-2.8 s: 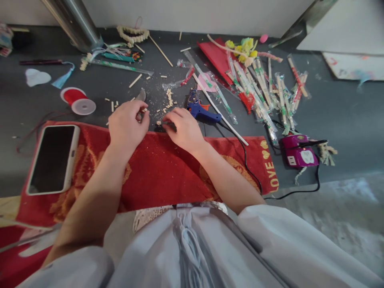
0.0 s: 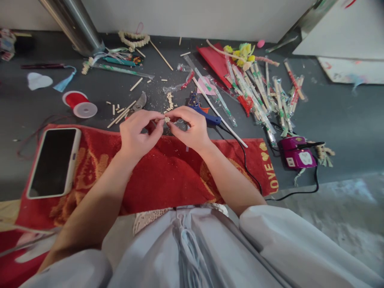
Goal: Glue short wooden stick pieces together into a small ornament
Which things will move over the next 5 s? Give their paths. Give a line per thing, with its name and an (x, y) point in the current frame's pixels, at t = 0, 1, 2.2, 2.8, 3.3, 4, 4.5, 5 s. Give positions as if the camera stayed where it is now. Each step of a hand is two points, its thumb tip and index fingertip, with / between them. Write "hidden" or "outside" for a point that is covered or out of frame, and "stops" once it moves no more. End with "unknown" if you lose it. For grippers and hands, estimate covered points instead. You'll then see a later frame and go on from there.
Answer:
small glued bundle of wooden stick pieces: (165, 120) (145, 112) (156, 125) (157, 131) stops
small glued bundle of wooden stick pieces: (168, 120) (165, 120) (164, 124) (161, 131) stops
left hand: (160, 120)/(164, 119) (151, 111)/(152, 114) (160, 127)/(158, 124) (157, 132)/(158, 130) stops
right hand: (169, 122)/(163, 119) (168, 122)/(163, 121) (165, 126)/(163, 123) (165, 133)/(162, 131) stops

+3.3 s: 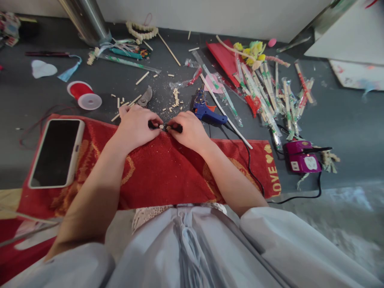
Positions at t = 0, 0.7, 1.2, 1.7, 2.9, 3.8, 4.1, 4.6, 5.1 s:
small glued bundle of wooden stick pieces: (161, 126) (162, 127) (162, 126) (163, 125) (160, 105) (170, 110) (171, 110) (171, 111) (169, 114)
small glued bundle of wooden stick pieces: (165, 127) (166, 128) (167, 127) (167, 127) (191, 104) (176, 109) (176, 110) (176, 111) (174, 114)
left hand: (159, 128)/(162, 127) (161, 129)/(162, 127) (160, 129)/(162, 127) (161, 127)/(163, 127) (162, 107)/(159, 106) (172, 112)/(169, 113) (173, 114)/(168, 111) (172, 115)/(169, 111) (170, 120)/(168, 114)
right hand: (170, 129)/(168, 128) (168, 129)/(168, 128) (170, 129)/(168, 128) (170, 127)/(169, 128) (191, 101)/(189, 107) (178, 112)/(175, 109) (178, 112)/(174, 110) (176, 114)/(173, 112) (174, 117)/(172, 116)

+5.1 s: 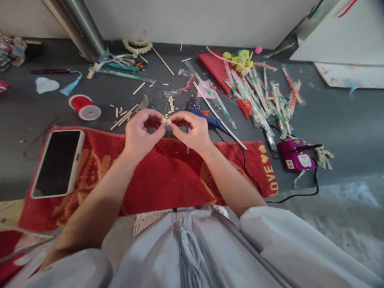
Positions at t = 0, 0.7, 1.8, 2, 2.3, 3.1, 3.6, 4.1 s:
small glued bundle of wooden stick pieces: (164, 121) (166, 121) (166, 122) (167, 123) (167, 124) (167, 122) (167, 121) (156, 117)
left hand: (166, 127)/(164, 121) (164, 127)/(167, 120) (166, 126)/(168, 121) (167, 126)/(168, 122) (166, 126)/(169, 123) (165, 127)/(167, 122) (165, 126)/(166, 121) (155, 120)/(156, 118)
right hand: (169, 124)/(167, 123) (169, 122)/(167, 121) (168, 123)/(167, 122) (169, 123)/(167, 123) (170, 124)/(168, 126) (182, 112)/(184, 120) (174, 119)/(172, 120) (169, 121)/(172, 127)

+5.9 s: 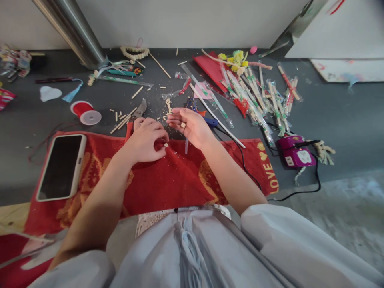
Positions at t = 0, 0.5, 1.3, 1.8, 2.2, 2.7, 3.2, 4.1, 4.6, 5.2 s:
small glued bundle of wooden stick pieces: (183, 125) (176, 126) (164, 128) (167, 124) (166, 123) (165, 126) (165, 127) (162, 142) stops
left hand: (164, 146)/(166, 143) (166, 136)/(168, 134) (163, 125)/(162, 132) (161, 126)/(165, 121) (161, 125)/(166, 122) (165, 129)/(166, 125) (163, 129)/(167, 125) (164, 141)/(163, 140) (162, 143)/(162, 142) (160, 142)/(161, 139)
right hand: (178, 108)/(174, 111) (173, 108)/(160, 117) (162, 131)/(161, 129) (166, 126)/(163, 124) (169, 125)/(162, 123) (169, 126)/(165, 128) (167, 127)/(167, 128) (173, 117)/(169, 122) stops

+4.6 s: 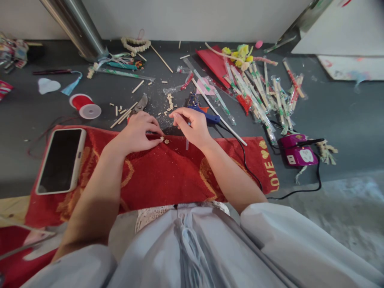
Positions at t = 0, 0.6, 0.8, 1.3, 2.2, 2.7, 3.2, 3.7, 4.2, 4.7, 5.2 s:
blue hot glue gun: (199, 110) (199, 110) (199, 110) (199, 110) (194, 111) (200, 93) (226, 83) (224, 83) (221, 84) (218, 86) (206, 96)
left hand: (163, 139)/(163, 138) (161, 138)/(162, 135) (154, 130)/(161, 131) (156, 127)/(161, 132) (155, 126)/(161, 132) (153, 122)/(158, 125) (155, 113)/(155, 114) (157, 112)/(154, 114) (157, 111)/(155, 115) (157, 114)/(158, 111) (150, 102)/(146, 98)
right hand: (173, 114)/(169, 119) (174, 113)/(169, 119) (174, 113)/(170, 119) (172, 117)/(172, 123) (201, 120)/(204, 110) (202, 106)/(205, 97) (227, 78)/(207, 94) (222, 80)/(205, 97) (220, 82)/(204, 98) (207, 91)/(203, 101) (195, 106)/(191, 115)

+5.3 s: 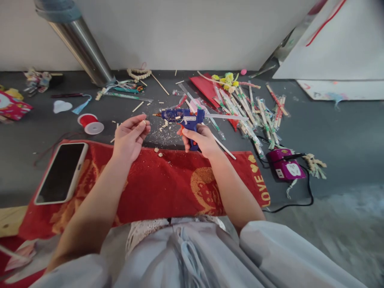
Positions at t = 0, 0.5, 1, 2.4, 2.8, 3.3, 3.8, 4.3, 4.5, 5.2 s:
short wooden stick piece: (146, 121) (141, 121) (142, 121) (172, 142) (173, 143) (173, 141) (170, 139) (172, 140) (172, 141) (169, 138)
left hand: (146, 123)/(144, 118) (139, 118)/(139, 119) (141, 119)/(141, 123) (169, 143)/(172, 143) (169, 145)/(172, 142) (171, 143)/(173, 143) (168, 140)/(170, 140) (170, 141)/(172, 142) (169, 142)/(171, 143) (167, 140)/(169, 139)
right hand: (181, 129)/(179, 135) (191, 124)/(184, 131) (184, 129)/(181, 132) (174, 140)/(173, 131) (175, 143)/(172, 132) (175, 142)/(173, 132) (175, 136)/(175, 129) (174, 141)/(173, 131) (174, 141)/(173, 131) (176, 136)/(177, 128)

